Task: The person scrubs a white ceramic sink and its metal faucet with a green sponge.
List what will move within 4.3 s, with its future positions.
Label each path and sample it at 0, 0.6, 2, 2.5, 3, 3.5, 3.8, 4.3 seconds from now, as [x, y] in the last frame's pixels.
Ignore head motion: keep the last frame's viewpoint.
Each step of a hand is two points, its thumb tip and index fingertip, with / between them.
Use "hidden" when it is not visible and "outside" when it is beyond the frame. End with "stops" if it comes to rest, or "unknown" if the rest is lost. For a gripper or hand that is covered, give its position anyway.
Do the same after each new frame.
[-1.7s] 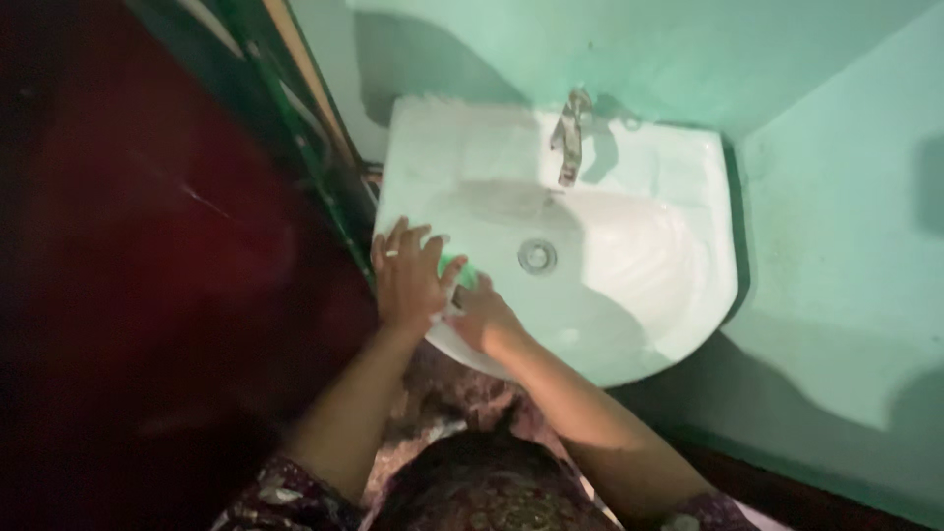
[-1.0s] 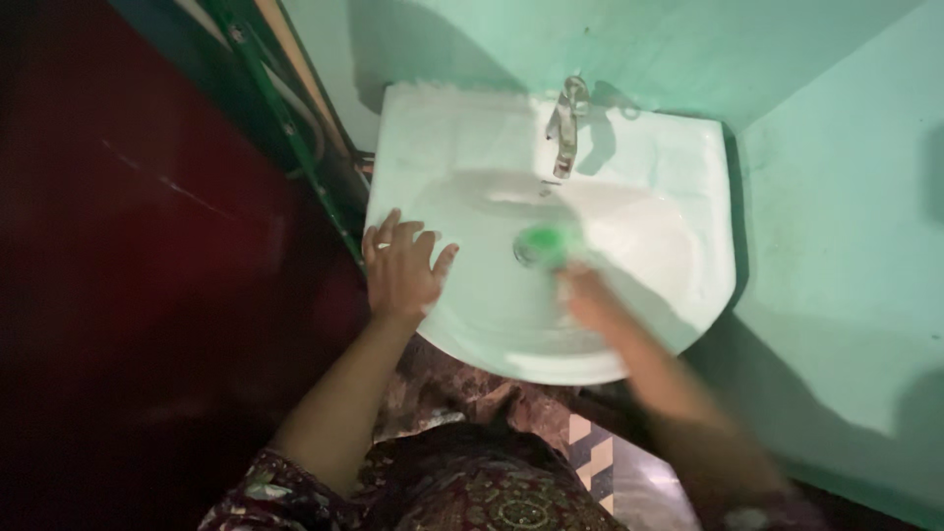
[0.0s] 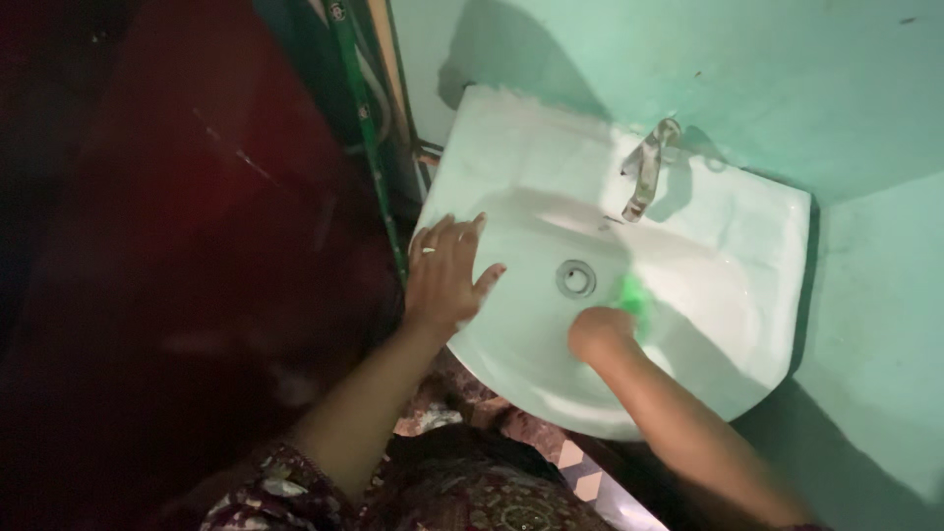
green sponge: [633, 302] [528, 340] [674, 216] [676, 186] [736, 266] [671, 190] [685, 224] [617, 205]
left hand: [502, 268]/[478, 214] [499, 269]/[478, 220] [485, 263]/[477, 221] [479, 268]/[475, 225] [480, 266]/[474, 224] stops
right hand: [580, 335]/[585, 336] [564, 389]/[551, 370] [626, 243]/[642, 229] [658, 201]/[669, 179] [721, 297]/[744, 257] [655, 217]/[690, 180] [663, 254]/[701, 207] [603, 247]/[632, 217]

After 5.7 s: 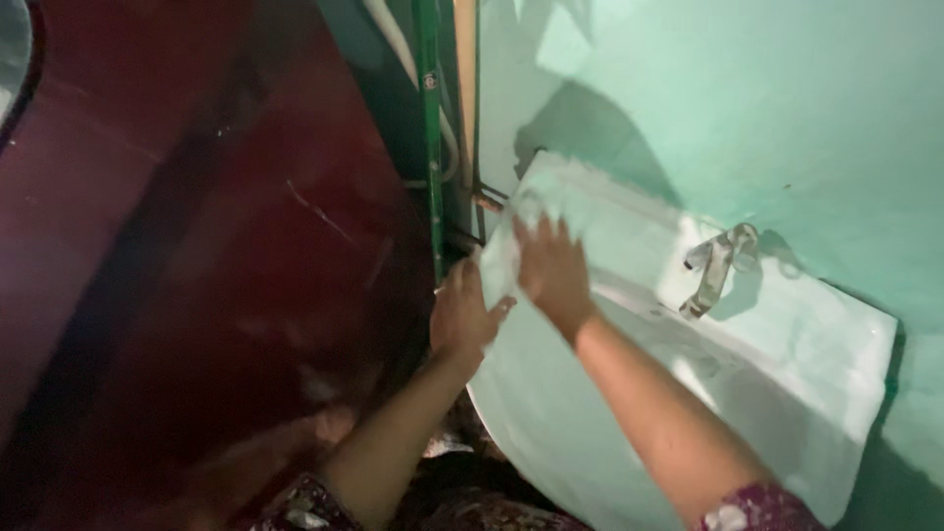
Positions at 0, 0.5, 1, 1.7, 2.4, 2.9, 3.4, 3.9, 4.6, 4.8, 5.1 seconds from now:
green sponge: [537, 224] [570, 195] [542, 243] [653, 231] [536, 361] [618, 393] [609, 465] [536, 396] [615, 398] [669, 355] [521, 338]
left hand: [514, 301]/[472, 248] [516, 306]/[482, 246] [516, 305]/[482, 256] [519, 305]/[482, 254] [518, 303]/[485, 256] [520, 307]/[484, 253] [514, 317]/[519, 281] [518, 321]/[516, 292] [512, 320]/[514, 298] [514, 317]/[515, 296] [512, 312]/[516, 292]
right hand: [514, 285]/[514, 219] [562, 225]/[560, 184] [544, 265]/[544, 233] [626, 229]/[638, 217] [509, 381]/[530, 330] [607, 424]/[629, 391] [592, 482]/[614, 451] [554, 427]/[559, 400] [609, 438]/[598, 416] [645, 384]/[652, 356] [518, 399]/[507, 362]

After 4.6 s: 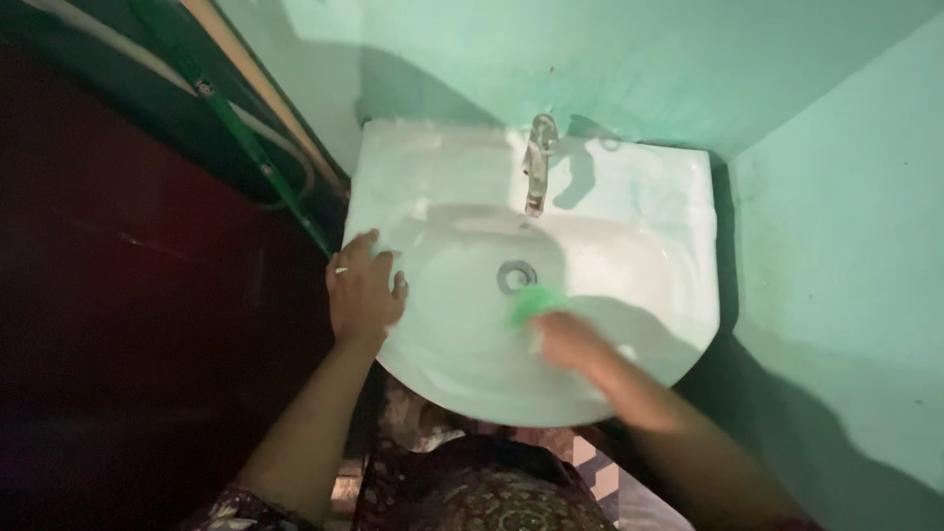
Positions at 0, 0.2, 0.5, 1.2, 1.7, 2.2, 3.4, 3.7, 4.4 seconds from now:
green sponge: [535, 308] [567, 251] [426, 293] [443, 211] [622, 179] [639, 173] [683, 203] [714, 191] [651, 163]
left hand: [399, 277]/[392, 258] [400, 274]/[393, 256] [395, 270]/[391, 251] [396, 270]/[385, 238] [384, 270]/[387, 234] [394, 259]/[339, 215] [395, 253]/[363, 211] stops
right hand: [544, 344]/[530, 331] [558, 285]/[555, 259] [445, 347]/[423, 320] [448, 263]/[433, 227] [612, 216]/[621, 175] [608, 204]/[626, 170] [674, 219]/[681, 190] [705, 209]/[713, 183] [632, 193]/[647, 151]

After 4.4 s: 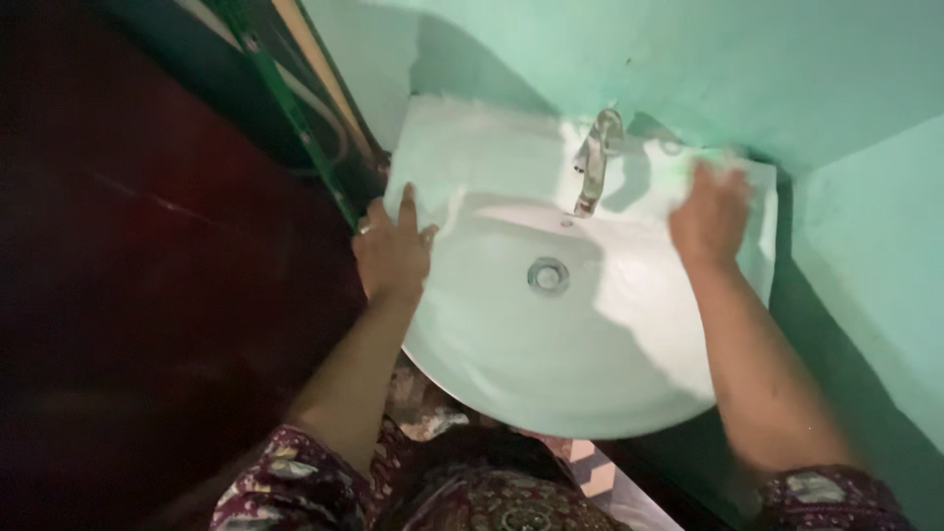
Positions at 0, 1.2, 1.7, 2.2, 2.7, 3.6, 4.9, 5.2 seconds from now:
green sponge: [699, 174] [708, 229] [665, 212] [633, 117] [586, 126] [601, 138] [599, 125] [594, 137]
right hand: [676, 202]/[696, 161] [668, 213]/[686, 187] [622, 224]/[650, 174] [609, 125]/[670, 94] [578, 149]/[600, 105] [589, 126]/[627, 91] [588, 141]/[618, 108] [584, 133]/[625, 93]

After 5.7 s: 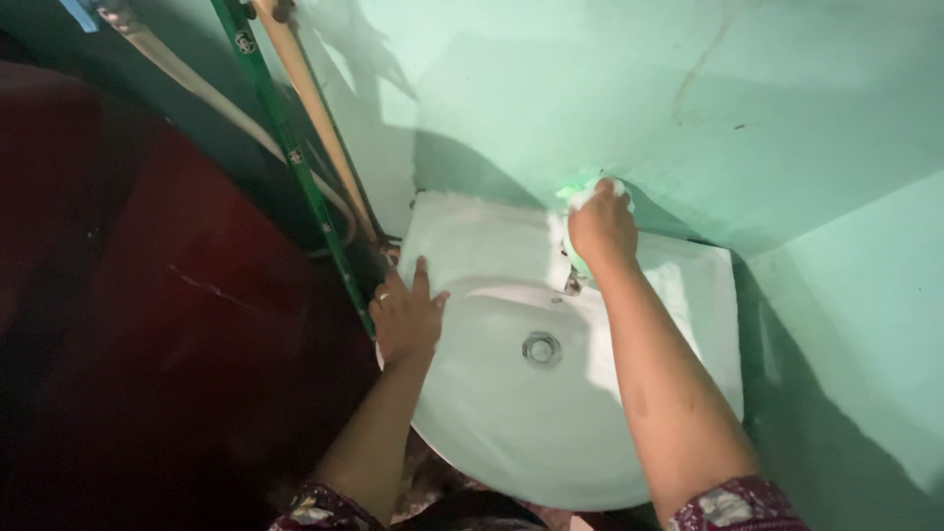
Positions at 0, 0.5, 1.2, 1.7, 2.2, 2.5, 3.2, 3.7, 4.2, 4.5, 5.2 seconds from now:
green sponge: [587, 204] [588, 219] [598, 214] [597, 213] [600, 214] [603, 210] [625, 253] [453, 346] [455, 370] [483, 372] [532, 334]
right hand: [574, 210]/[599, 185] [582, 207]/[604, 182] [587, 241]/[603, 216] [579, 239]/[605, 209] [583, 240]/[608, 211] [600, 227]/[622, 204] [615, 268]/[647, 252] [467, 396]/[465, 334] [476, 418]/[466, 357] [518, 417]/[510, 358] [561, 369]/[546, 345]

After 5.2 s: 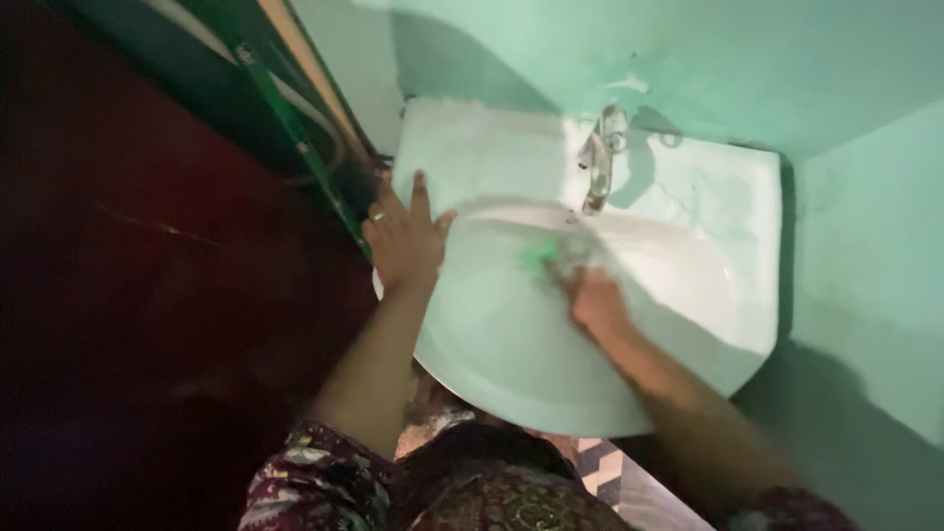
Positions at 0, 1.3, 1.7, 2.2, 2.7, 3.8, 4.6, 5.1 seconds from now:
green sponge: [546, 260] [578, 273] [542, 265] [600, 255] [550, 312] [532, 253] [469, 265] [525, 240]
left hand: [450, 215]/[416, 175] [456, 262]/[448, 234] [455, 263]/[450, 242] [454, 265]/[450, 243] [442, 256]/[450, 243] [447, 258]/[452, 246] [460, 250]/[441, 216] [469, 261]/[445, 222]
right hand: [576, 295]/[560, 271] [593, 264]/[625, 236] [495, 309]/[506, 301] [575, 300]/[578, 257] [544, 339]/[559, 351] [511, 312]/[496, 276] [474, 311]/[477, 282] [486, 273]/[483, 249]

